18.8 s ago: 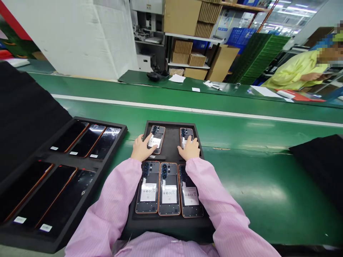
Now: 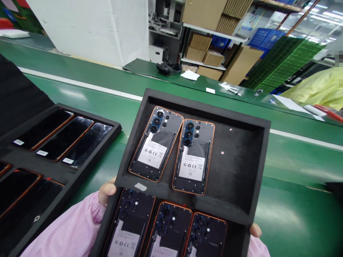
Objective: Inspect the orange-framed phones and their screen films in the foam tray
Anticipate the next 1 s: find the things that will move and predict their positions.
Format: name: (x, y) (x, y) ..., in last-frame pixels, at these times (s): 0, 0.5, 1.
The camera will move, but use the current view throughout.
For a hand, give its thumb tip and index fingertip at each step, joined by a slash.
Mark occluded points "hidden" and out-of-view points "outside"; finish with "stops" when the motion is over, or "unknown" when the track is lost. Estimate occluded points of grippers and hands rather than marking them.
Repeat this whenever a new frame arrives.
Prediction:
black foam tray: (190, 196) (175, 190) (173, 193)
left hand: (117, 189)/(134, 175) (139, 173)/(142, 152) (159, 179)/(170, 171)

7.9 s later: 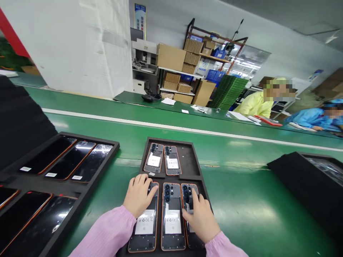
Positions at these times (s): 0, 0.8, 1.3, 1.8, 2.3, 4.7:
orange-framed phone: (154, 158) (154, 158) (151, 157) (181, 171) (189, 215) (180, 197)
orange-framed phone: (172, 160) hidden hidden (185, 172) (193, 215) (189, 205)
orange-framed phone: (145, 218) (145, 218) (145, 218) (145, 218) (143, 220) (160, 197)
orange-framed phone: (173, 216) (173, 216) (173, 216) (173, 216) (173, 216) (164, 197)
orange-framed phone: (193, 214) (193, 214) (193, 214) (193, 214) (194, 228) (185, 227)
left hand: (155, 185)/(152, 185) (155, 184)/(153, 183) (154, 185)/(153, 183) (154, 186)/(152, 184) (153, 185)/(151, 183) (168, 182)/(165, 172)

